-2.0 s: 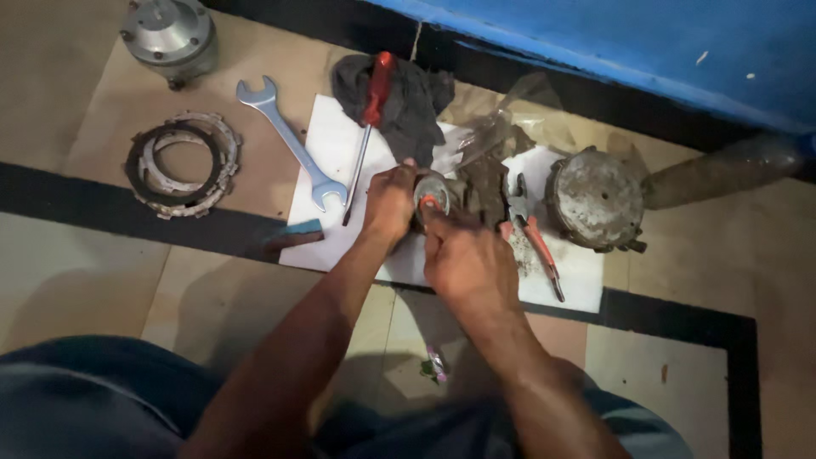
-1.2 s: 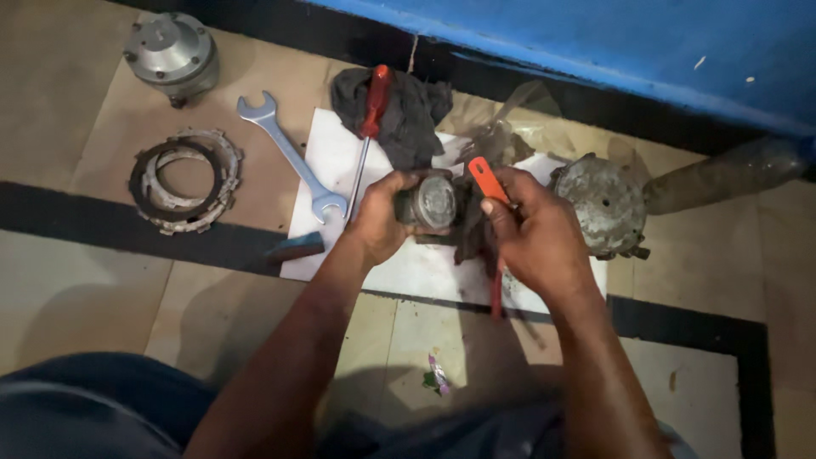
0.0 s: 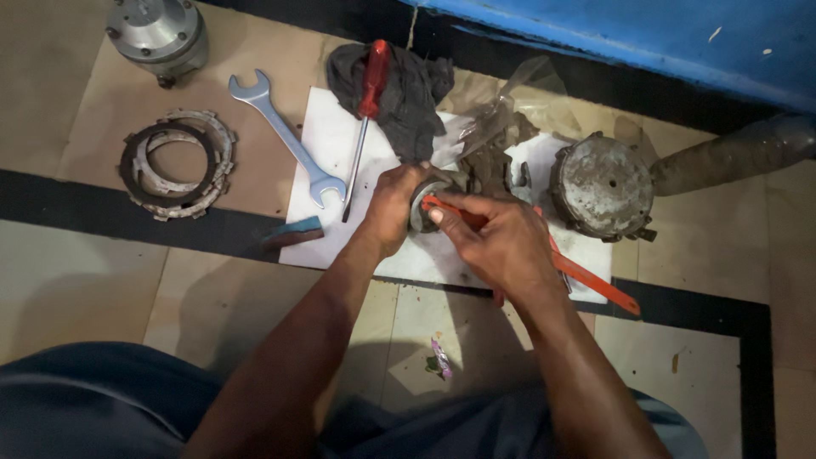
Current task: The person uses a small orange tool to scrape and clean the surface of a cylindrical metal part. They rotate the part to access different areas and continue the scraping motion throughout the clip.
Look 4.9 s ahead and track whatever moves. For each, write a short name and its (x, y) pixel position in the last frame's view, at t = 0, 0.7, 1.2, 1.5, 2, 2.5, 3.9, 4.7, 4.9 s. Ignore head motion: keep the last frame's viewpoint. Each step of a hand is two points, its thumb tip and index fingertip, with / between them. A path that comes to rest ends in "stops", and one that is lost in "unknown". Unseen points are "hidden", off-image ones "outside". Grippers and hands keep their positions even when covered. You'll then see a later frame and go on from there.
orange hacksaw blade: (532, 251) (522, 251) (517, 254) (516, 252) (520, 256) (514, 256) (501, 268) (436, 200) (432, 198)
left hand: (419, 166)/(443, 177) (418, 164)/(444, 177) (415, 164)/(443, 179) (413, 162)/(441, 174) (412, 166)/(439, 175) (410, 165)/(436, 176) (401, 171)/(427, 172) stops
right hand: (439, 222)/(442, 207) (428, 214)/(433, 194) (430, 214)/(440, 194) (428, 210)/(439, 189) (432, 210)/(444, 190) (429, 210)/(441, 191) (428, 201)/(436, 177) (425, 212)/(430, 191) (425, 211)/(428, 190)

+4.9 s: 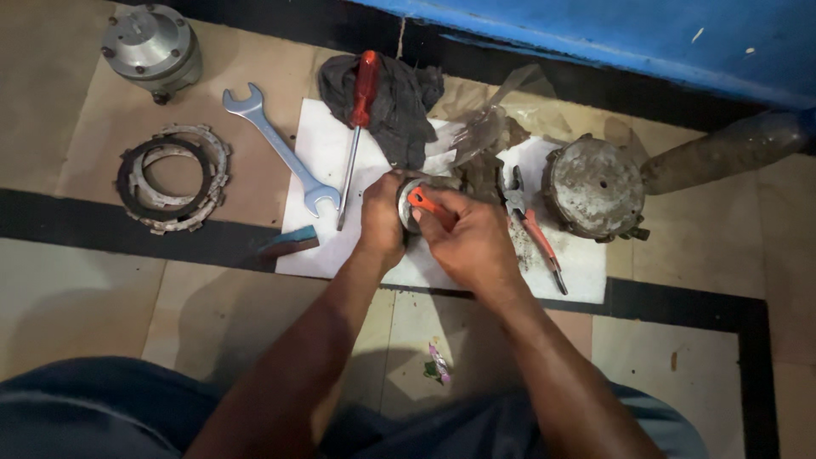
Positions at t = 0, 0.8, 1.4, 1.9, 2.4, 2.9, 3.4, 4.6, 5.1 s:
orange hacksaw blade: (426, 204) (532, 243) (525, 266) (526, 258) (453, 199) (525, 278) (530, 290) (535, 262) (528, 250)
left hand: (393, 178)/(416, 179) (407, 163)/(438, 176) (408, 164)/(432, 192) (413, 175)/(435, 209) (419, 172)/(442, 206) (411, 173)/(441, 195) (416, 174)/(439, 206) (421, 179)/(440, 215) (413, 177)/(441, 192)
right hand: (419, 217)/(421, 196) (449, 192)/(450, 170) (444, 199)/(448, 175) (438, 202)/(435, 183) (448, 205)/(449, 189) (445, 210)/(447, 189) (446, 204)/(449, 188) (440, 204)/(440, 191) (446, 207)/(447, 197)

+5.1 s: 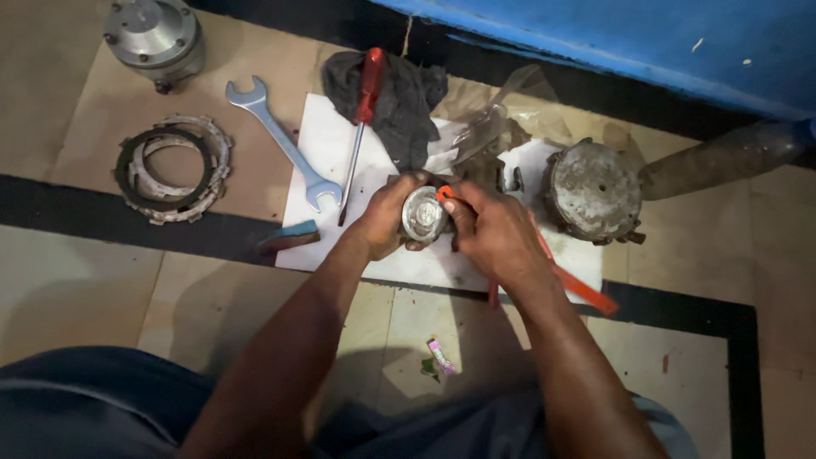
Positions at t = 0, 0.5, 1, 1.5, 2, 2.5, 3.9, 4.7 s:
orange hacksaw blade: (528, 250) (539, 274) (531, 271) (526, 268) (534, 281) (525, 271) (517, 261) (542, 239)
left hand: (415, 174)/(442, 190) (415, 174)/(432, 177) (407, 169)/(431, 187) (415, 169)/(441, 191) (424, 179)/(439, 187) (412, 167)/(439, 189) (412, 173)/(436, 190) (416, 181)/(435, 183)
right hand: (448, 204)/(449, 194) (454, 206)/(459, 209) (447, 203)/(449, 192) (446, 204)/(446, 192) (452, 214)/(456, 216) (457, 216)/(455, 205) (447, 204)/(449, 193) (443, 204)/(444, 197)

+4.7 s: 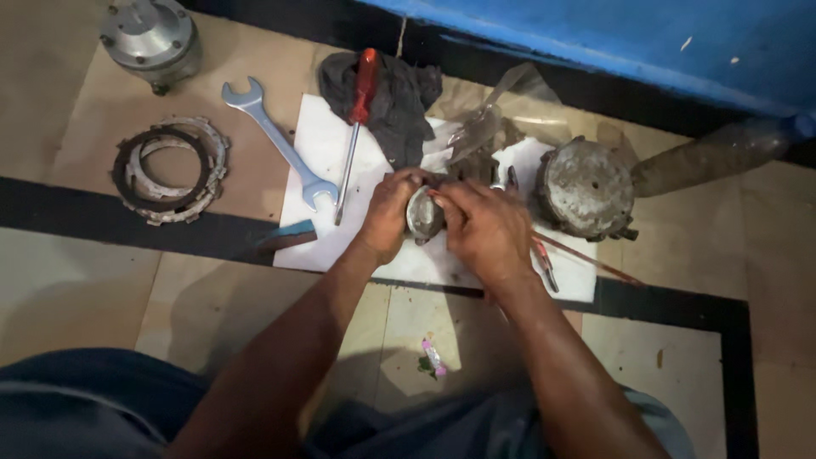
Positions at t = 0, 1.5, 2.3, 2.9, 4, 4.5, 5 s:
cylindrical metal piston: (423, 212) (426, 210) (421, 216) (422, 219) (423, 215) (419, 218) (435, 189)
orange hacksaw blade: (537, 236) (539, 225) (539, 248) (548, 255) (530, 260) (500, 224) (468, 186)
left hand: (413, 180)/(432, 182) (408, 176)/(429, 179) (413, 180)/(435, 190) (418, 178)/(448, 189) (423, 172)/(448, 199) (422, 179)/(446, 202) (420, 173)/(443, 172)
right hand: (439, 202)/(440, 195) (440, 198)/(438, 188) (446, 208)/(451, 201) (443, 209)/(451, 206) (446, 212)/(448, 209) (446, 212)/(444, 206) (464, 193)/(465, 178)

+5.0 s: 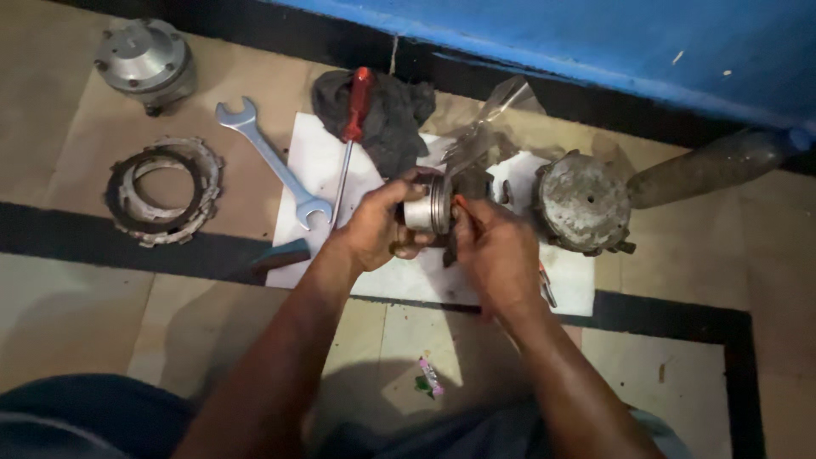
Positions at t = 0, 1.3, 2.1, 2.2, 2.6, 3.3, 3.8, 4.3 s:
cylindrical metal piston: (427, 204) (420, 186) (416, 195) (418, 196) (420, 190) (422, 190) (428, 191) (410, 179)
orange hacksaw blade: (459, 201) (530, 285) (445, 202) (444, 207) (458, 209) (514, 261) (525, 275) (496, 282)
left hand: (411, 189)/(434, 187) (410, 162)/(427, 172) (388, 176)/(418, 166) (392, 176)/(423, 167) (386, 167)/(423, 165) (385, 170)/(425, 172) (399, 170)/(432, 176) (367, 148)/(418, 152)
right hand: (455, 208)/(456, 193) (447, 213)/(456, 205) (444, 221)/(453, 212) (441, 216)/(449, 210) (443, 205)/(459, 208) (444, 197)/(459, 201) (452, 200)/(468, 208) (455, 209)/(461, 190)

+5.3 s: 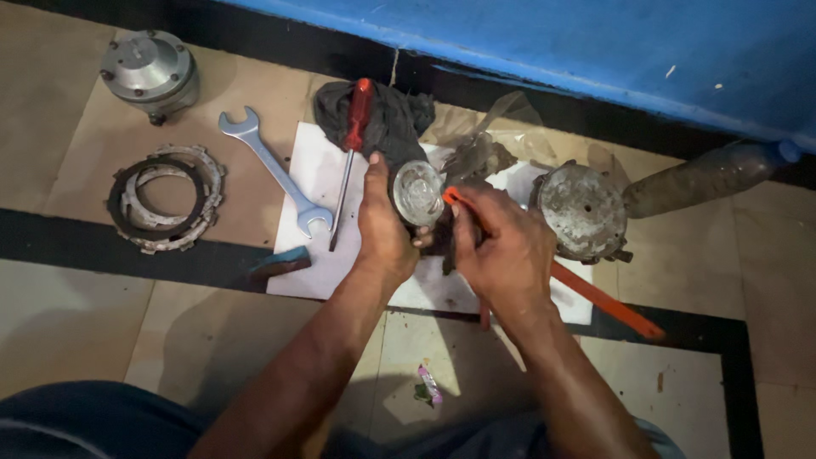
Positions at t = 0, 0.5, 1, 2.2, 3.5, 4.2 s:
cylindrical metal piston: (418, 193) (423, 203) (424, 201) (423, 202) (427, 222) (425, 222)
orange hacksaw blade: (555, 268) (558, 208) (570, 210) (553, 207) (571, 240) (574, 222)
left hand: (370, 158)/(420, 178) (395, 148)/(433, 195) (398, 155)/(436, 194) (401, 152)/(437, 192) (424, 167)/(439, 214) (423, 168)/(437, 217)
right hand: (456, 212)/(455, 193) (455, 224)/(444, 209) (458, 225)/(442, 208) (439, 224)/(433, 214) (446, 241)/(429, 236) (452, 250)/(428, 238)

